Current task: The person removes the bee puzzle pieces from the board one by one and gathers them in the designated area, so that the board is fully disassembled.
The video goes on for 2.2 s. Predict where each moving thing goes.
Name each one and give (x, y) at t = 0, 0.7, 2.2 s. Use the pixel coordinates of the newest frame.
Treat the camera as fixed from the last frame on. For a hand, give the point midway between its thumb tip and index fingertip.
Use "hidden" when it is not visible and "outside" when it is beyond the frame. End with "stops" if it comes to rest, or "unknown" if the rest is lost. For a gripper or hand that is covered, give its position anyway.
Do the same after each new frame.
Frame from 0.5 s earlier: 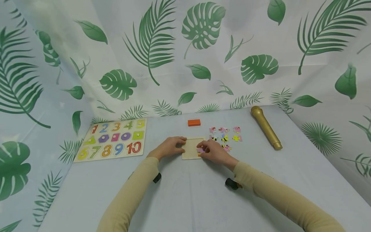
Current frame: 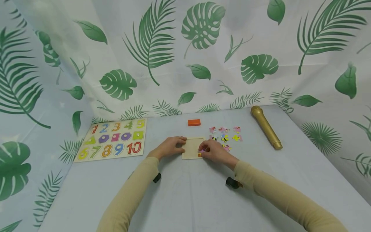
pink and orange puzzle piece: (201, 153) (218, 151) (239, 148)
right hand: (206, 152) (222, 150) (244, 149)

